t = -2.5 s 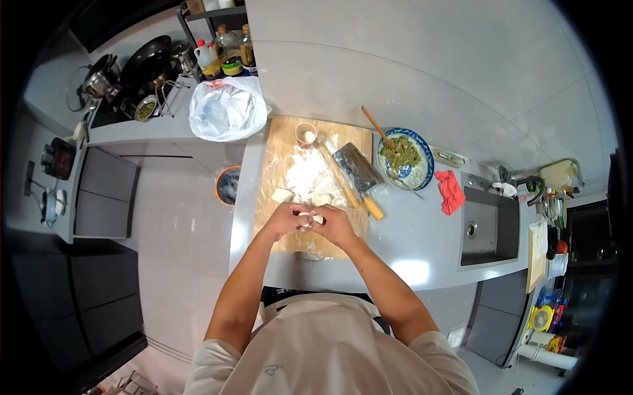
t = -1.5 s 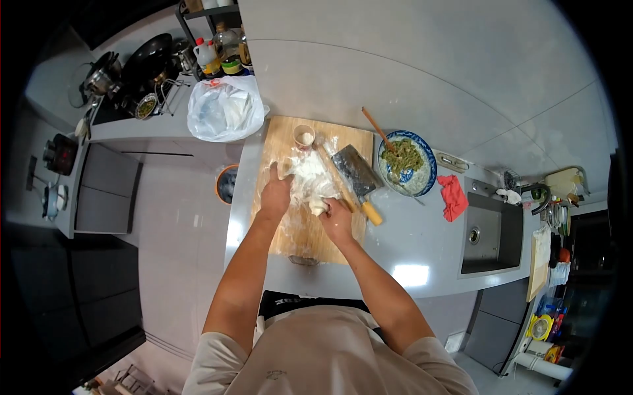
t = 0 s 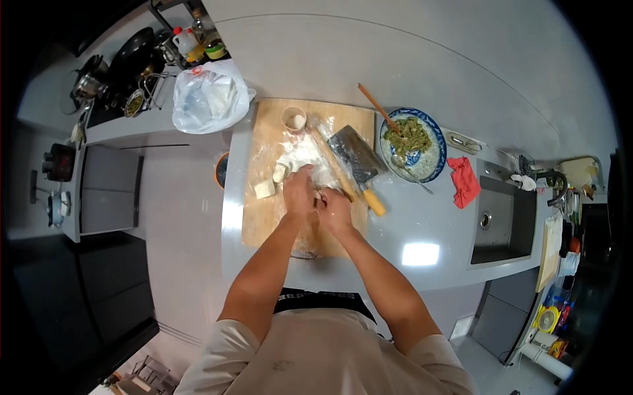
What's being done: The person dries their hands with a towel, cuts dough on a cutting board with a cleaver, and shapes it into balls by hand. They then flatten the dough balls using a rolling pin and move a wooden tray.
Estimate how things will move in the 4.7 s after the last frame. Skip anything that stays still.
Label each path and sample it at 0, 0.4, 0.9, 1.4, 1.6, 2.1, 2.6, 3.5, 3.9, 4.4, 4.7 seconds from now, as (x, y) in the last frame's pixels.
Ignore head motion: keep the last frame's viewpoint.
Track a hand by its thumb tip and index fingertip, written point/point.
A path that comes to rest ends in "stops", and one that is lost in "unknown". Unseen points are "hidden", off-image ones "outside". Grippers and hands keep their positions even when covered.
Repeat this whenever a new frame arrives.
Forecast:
dough ball: (318, 197) (318, 203) (317, 195) (315, 199) (319, 199) (318, 198) (320, 201) (322, 205) (317, 191) (294, 177) (268, 152)
left hand: (314, 176)/(314, 169) (310, 178)/(312, 171) (305, 171)/(311, 168) (303, 177)/(312, 177) (312, 172)/(311, 170) (311, 169)/(311, 168) (307, 170)/(315, 172) (319, 180)/(319, 178) (293, 200)/(294, 187) (266, 200)/(261, 182) (265, 196)/(258, 178)
right hand: (322, 202)/(321, 196) (323, 209)/(320, 197) (321, 202)/(323, 197) (321, 209)/(321, 199) (323, 206)/(322, 198) (322, 201)/(321, 191) (325, 204)/(322, 193) (321, 213)/(323, 201) (332, 219)/(331, 203) (291, 190)/(298, 168) (272, 168)/(273, 148)

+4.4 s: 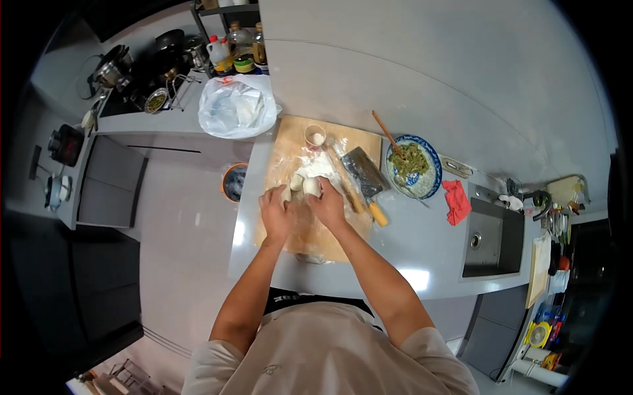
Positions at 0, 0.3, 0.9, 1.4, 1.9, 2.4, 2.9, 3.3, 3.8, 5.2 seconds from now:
dough ball: (312, 186) (289, 162) (295, 167) stops
dough ball: (285, 195) (283, 194) (293, 206) (295, 209) (298, 212) (298, 212) (298, 213) hidden hidden (296, 211)
small scrap of dough: (297, 182) (300, 188) (306, 201) (298, 208) (303, 196) (315, 202) (316, 202) (269, 174) (244, 125) hidden
white plastic bag: (237, 106) (237, 106) (237, 106) (237, 106) (237, 106) (237, 106) (237, 106) (237, 106) (235, 87) (237, 102)
left hand: (287, 203)/(285, 186) (285, 200)/(280, 184) (290, 210)/(285, 193) (297, 215)/(295, 204) (293, 201)/(296, 197) (300, 209)/(300, 200) (298, 224)/(298, 204) (238, 163)/(236, 148) (213, 92)/(219, 93) (291, 216)/(293, 201)
right hand: (309, 196)/(317, 178) (294, 176)/(296, 158) (309, 201)/(306, 198) (300, 208)/(299, 205) (309, 198)/(313, 196) (320, 201)/(320, 194) (317, 204)/(319, 197) (271, 173)/(277, 167) (239, 128)/(244, 123) (312, 220)/(314, 208)

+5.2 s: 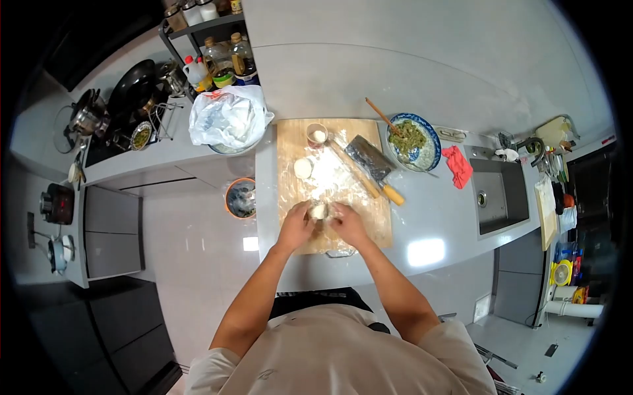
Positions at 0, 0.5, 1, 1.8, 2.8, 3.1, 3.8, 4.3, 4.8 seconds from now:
dough ball: (318, 210) (328, 221) (327, 220) (328, 226) (323, 207) (328, 212) (323, 218) (324, 212) (320, 206)
left hand: (314, 216)/(312, 201) (328, 212)/(326, 211) (320, 207)/(317, 201) (317, 217)/(317, 207) (310, 196)/(311, 188) (311, 195)/(311, 188) (311, 201)/(313, 196) (313, 191)/(312, 188) (307, 186)/(309, 187)
right hand: (335, 215)/(334, 203) (324, 226)/(325, 216) (330, 223)/(326, 216) (334, 230)/(329, 221) (328, 215)/(325, 210) (329, 216)/(325, 206) (327, 227)/(322, 215) (327, 219)/(325, 212) (323, 215)/(318, 203)

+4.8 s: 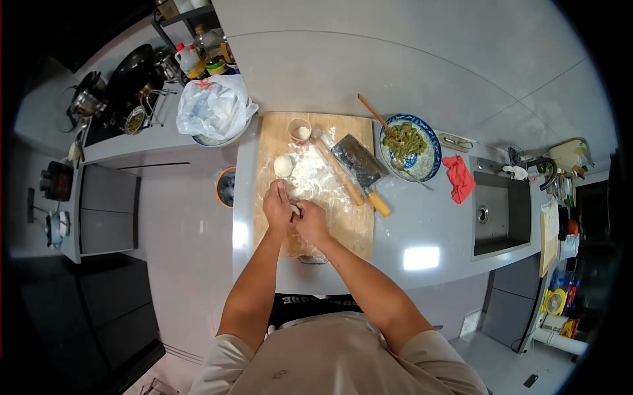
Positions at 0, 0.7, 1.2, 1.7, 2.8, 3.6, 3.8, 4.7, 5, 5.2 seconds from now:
wooden tray with white cloth: (549, 234) (549, 234) (549, 234) (549, 234) (549, 234) (549, 237) (544, 237) (537, 254) (522, 264) (507, 264)
left hand: (283, 186)/(286, 187) (282, 183)/(287, 185) (280, 185)/(288, 187) (329, 185)/(330, 182) (534, 283)/(535, 279) (543, 235)/(539, 227) (543, 236)/(540, 229) (536, 273)/(530, 272) (520, 291)/(512, 294) (505, 300)/(494, 305)
right hand: (299, 219)/(294, 204) (298, 219)/(296, 205) (302, 222)/(296, 209) (339, 223)/(337, 207) (535, 301)/(537, 298) (556, 264)/(559, 264) (550, 259)/(547, 262) (547, 274)/(545, 272) (537, 275)/(535, 274) (527, 267)/(524, 267)

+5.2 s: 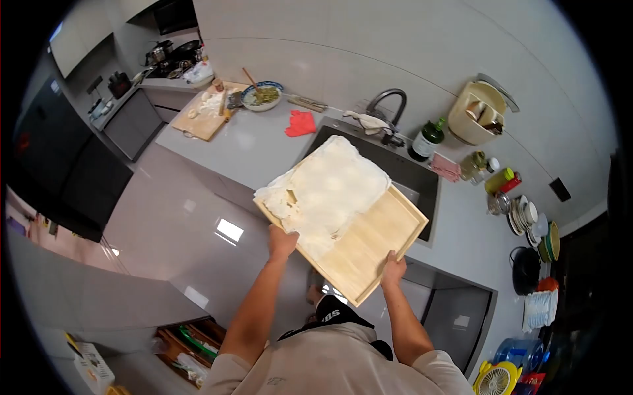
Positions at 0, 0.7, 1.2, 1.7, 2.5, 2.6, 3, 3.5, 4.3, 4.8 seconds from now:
wooden tray with white cloth: (341, 218) (286, 165) (279, 167) (274, 162) (275, 155) stops
left hand: (297, 234)/(279, 229) (246, 175)/(235, 174) (239, 153)/(236, 147) (230, 154)/(233, 146) (200, 133)/(202, 128) (190, 127)/(192, 123) (189, 113)/(192, 112) (193, 109)/(197, 106) (198, 109)/(203, 100) (194, 104)/(195, 98)
right hand: (392, 251)/(391, 254) (326, 183)/(327, 190) (290, 210)/(289, 212) (263, 202)/(260, 209) (204, 136)/(206, 138) (197, 131)/(199, 132) (193, 112)/(197, 109) (197, 111)/(206, 104) (207, 104)/(210, 98) (202, 100)/(204, 95)

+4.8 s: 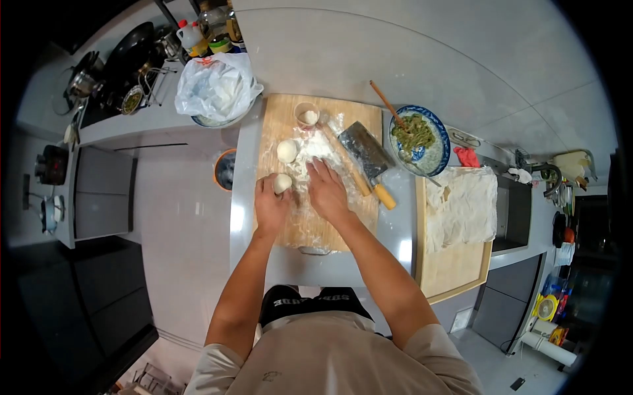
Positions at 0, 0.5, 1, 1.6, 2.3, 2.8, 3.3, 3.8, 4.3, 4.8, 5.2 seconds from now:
dough ball: (287, 151) (289, 164) (302, 188) (308, 197) (315, 208) stops
dough ball: (282, 183) (269, 166) (282, 159) stops
wooden rolling pin: (345, 159) (345, 159) (345, 159) (350, 177) (314, 217) (312, 204) (322, 226) (312, 212) (316, 225) (316, 235) (309, 208)
left hand: (288, 190)/(278, 174) (274, 172)/(262, 157) (285, 202)/(287, 181) (333, 206)/(325, 183) (290, 198)/(273, 178) (285, 186)/(264, 174) (298, 211)/(296, 205) (289, 201)/(266, 185) (293, 222)/(268, 203) (288, 216)/(280, 204) (283, 191)/(261, 176)
right hand: (316, 183)/(310, 167) (298, 167)/(287, 153) (306, 204)/(308, 179) (359, 212)/(368, 199) (342, 228)/(340, 210) (327, 195)/(341, 168) (341, 232)/(339, 223) (323, 208)/(338, 184) (336, 234)/(337, 212) (342, 240)/(340, 227) (323, 202)/(337, 176)

